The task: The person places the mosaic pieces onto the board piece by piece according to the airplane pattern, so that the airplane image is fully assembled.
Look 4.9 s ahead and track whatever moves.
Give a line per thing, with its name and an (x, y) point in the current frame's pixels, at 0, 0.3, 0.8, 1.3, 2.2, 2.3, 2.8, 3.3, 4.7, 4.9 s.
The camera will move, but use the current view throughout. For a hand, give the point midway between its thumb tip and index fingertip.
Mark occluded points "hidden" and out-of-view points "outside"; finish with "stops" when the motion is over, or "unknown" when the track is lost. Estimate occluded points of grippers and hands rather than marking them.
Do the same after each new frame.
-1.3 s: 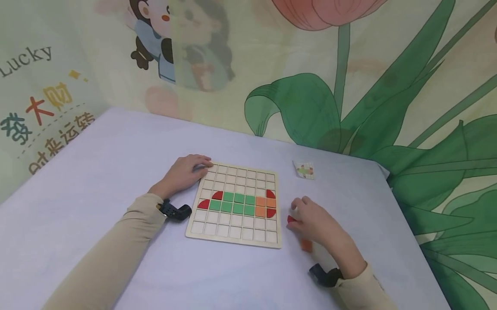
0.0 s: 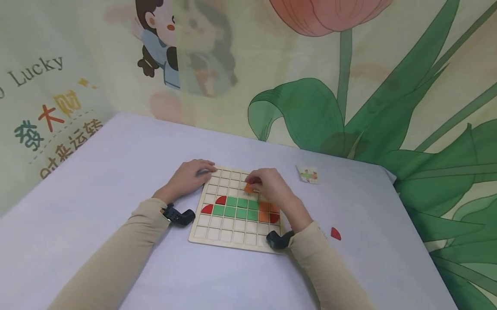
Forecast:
red quarter-circle tile: hidden hidden hidden hidden (297, 226) (296, 226) (289, 200) (246, 183) stops
right hand: (248, 187) (240, 189) (239, 190) (243, 191) (292, 229) (294, 230) (280, 206) (244, 183) (244, 186) (250, 185)

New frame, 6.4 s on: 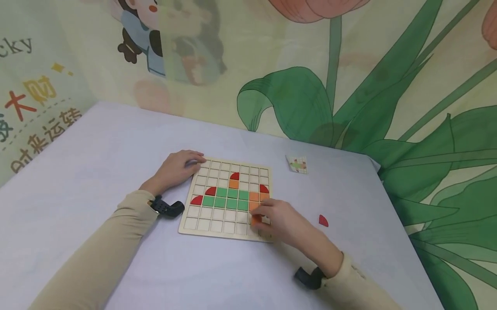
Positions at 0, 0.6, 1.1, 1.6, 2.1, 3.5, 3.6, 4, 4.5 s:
orange square tile: (256, 220) (230, 217) stops
red quarter-circle tile: (323, 221) (323, 221) (323, 221) (323, 221) (320, 219) (229, 220) (229, 219) (229, 218) hidden
right hand: (252, 224) (224, 218) (227, 224) (303, 221) (310, 225) (226, 221) stops

